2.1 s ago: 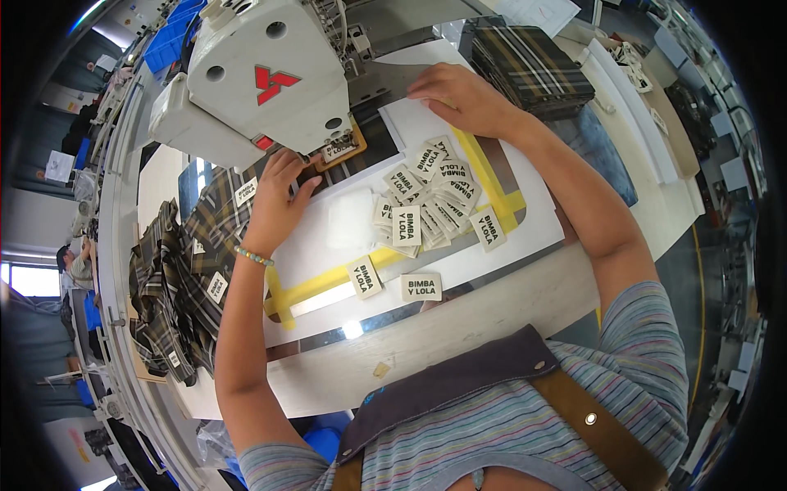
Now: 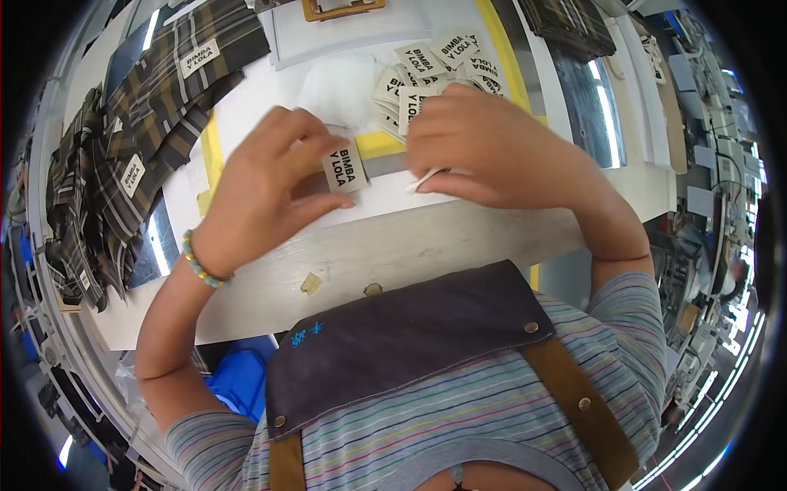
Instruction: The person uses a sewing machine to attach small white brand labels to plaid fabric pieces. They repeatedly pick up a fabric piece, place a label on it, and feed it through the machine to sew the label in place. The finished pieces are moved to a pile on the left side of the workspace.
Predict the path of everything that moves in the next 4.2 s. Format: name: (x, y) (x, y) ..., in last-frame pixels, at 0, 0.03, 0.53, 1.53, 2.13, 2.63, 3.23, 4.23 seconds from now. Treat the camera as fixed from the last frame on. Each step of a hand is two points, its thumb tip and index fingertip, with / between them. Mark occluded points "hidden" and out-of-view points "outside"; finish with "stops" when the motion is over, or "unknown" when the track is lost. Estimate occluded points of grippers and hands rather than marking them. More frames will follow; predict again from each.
white brand label: (344, 166) (346, 171) (382, 131) hidden hidden hidden hidden hidden
white brand label: (427, 179) (435, 164) (464, 82) stops
thin white backing sheet: (337, 93) (337, 93) (337, 93) (347, 55) (365, 47) (349, 42) (357, 45) (356, 6)
left hand: (331, 193)/(335, 144) (339, 199)/(346, 153) (361, 157)/(382, 132) (342, 68)/(320, 63) (344, 84)/(316, 89) (346, 72)/(332, 28) (341, 79)/(326, 52) (357, 91)/(350, 38)
right hand: (427, 185)/(419, 162) (434, 175)/(427, 152) (433, 46)/(419, 28) (375, 44)/(380, 39) (398, 30)/(401, 32) (381, 24)/(381, 32) (392, 33)/(392, 37) (400, 1)/outside

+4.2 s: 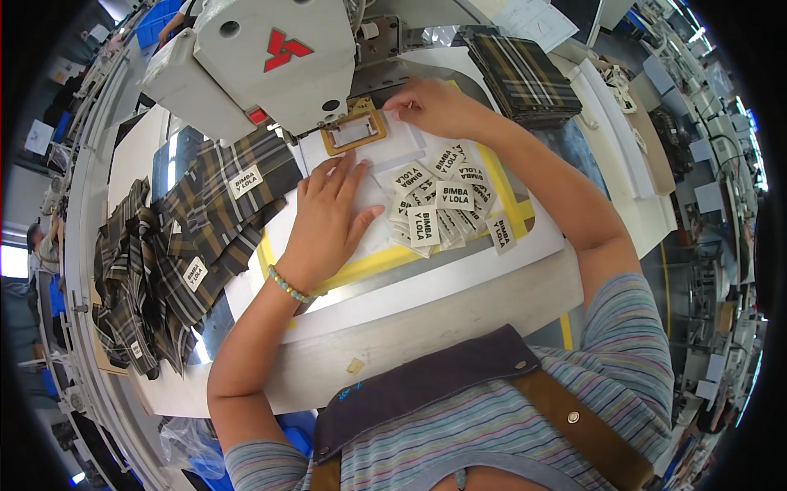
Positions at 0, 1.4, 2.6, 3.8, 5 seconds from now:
plaid fabric piece: (519, 71) (519, 71) (519, 75) (412, 102) (359, 133)
left hand: (375, 210)/(363, 164) (388, 197)/(363, 146) (401, 245)/(404, 189) (396, 151)/(400, 145) (316, 213)/(324, 178)
right hand: (396, 120)/(388, 111) (414, 141)/(417, 125) (535, 100)/(531, 94) (458, 141)/(457, 135) (430, 171)/(416, 141)

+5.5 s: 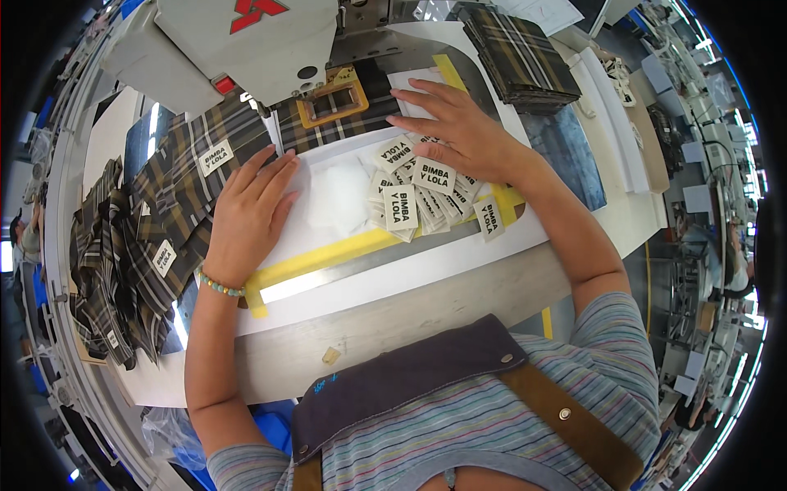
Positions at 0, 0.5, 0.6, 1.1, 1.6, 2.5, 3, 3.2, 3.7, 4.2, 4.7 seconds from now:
white brand label: (434, 176) (434, 176) (434, 176) (434, 176) (434, 176) (433, 186) (395, 159) (366, 141) (359, 144) (369, 111) (342, 108)
left hand: (289, 193)/(295, 161) (288, 190)/(295, 154) (284, 192)/(292, 160) (286, 192)/(290, 163) (282, 195)/(290, 166) (321, 195)/(329, 170) (392, 180)/(386, 169) (356, 150)/(358, 151) (346, 152)/(357, 151) (323, 149)/(323, 131) (330, 161)/(330, 127)
right hand: (415, 150)/(394, 122) (425, 145)/(398, 121) (424, 146)/(398, 119) (421, 148)/(398, 124) (421, 148)/(401, 126) (434, 166)/(428, 153) (402, 154)/(393, 143) (384, 118)/(370, 105) (346, 135)/(342, 135) (359, 103)/(359, 103) (323, 107)/(335, 100)

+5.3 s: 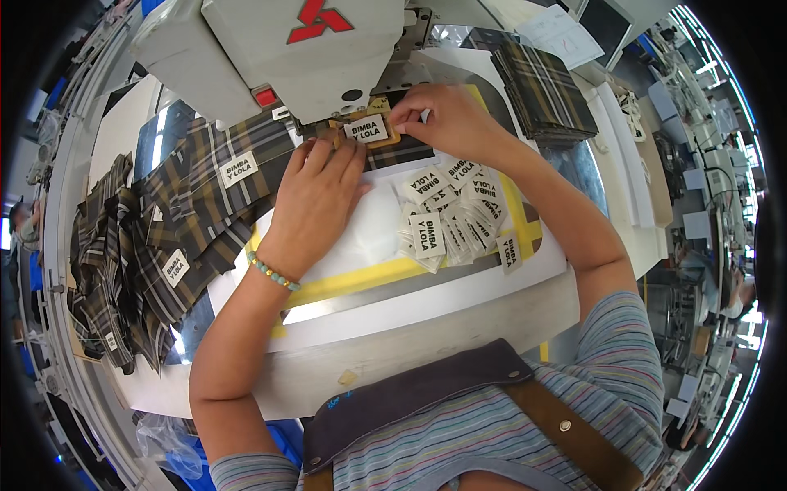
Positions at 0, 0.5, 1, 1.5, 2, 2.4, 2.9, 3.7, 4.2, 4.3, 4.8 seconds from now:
plaid fabric piece: (369, 140) (369, 140) (369, 140) (369, 140) (369, 140) (369, 140) (369, 140) (369, 140) (369, 140) (385, 136) (383, 132)
left hand: (361, 185)/(364, 143) (361, 188)/(359, 140) (356, 186)/(353, 139) (352, 180)/(350, 142) (336, 179)/(329, 142) (335, 183)/(330, 140) (334, 186)/(330, 142) (282, 198)/(288, 156) (312, 193)/(330, 163) (329, 186)/(348, 153) (346, 167)/(357, 134)
right hand: (402, 132)/(391, 119) (413, 139)/(382, 138) (414, 139)/(386, 134) (382, 159)/(359, 147) (369, 164)/(358, 146) (373, 162)/(358, 144) (368, 163)/(357, 147) (394, 130)/(384, 117) (435, 102)/(426, 87) (439, 101)/(432, 86) (450, 99)/(447, 88)

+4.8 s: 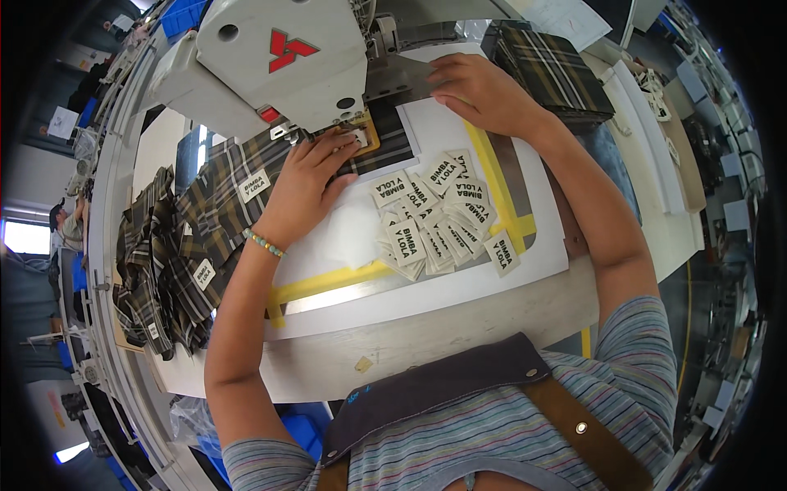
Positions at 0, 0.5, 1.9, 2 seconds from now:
left hand: (346, 178)/(354, 146) (344, 180)/(353, 147) (316, 181)/(309, 159) (318, 178)/(310, 159)
right hand: (441, 100)/(438, 89) (439, 102)/(437, 92) (412, 166)/(413, 139) (413, 168)/(414, 141)

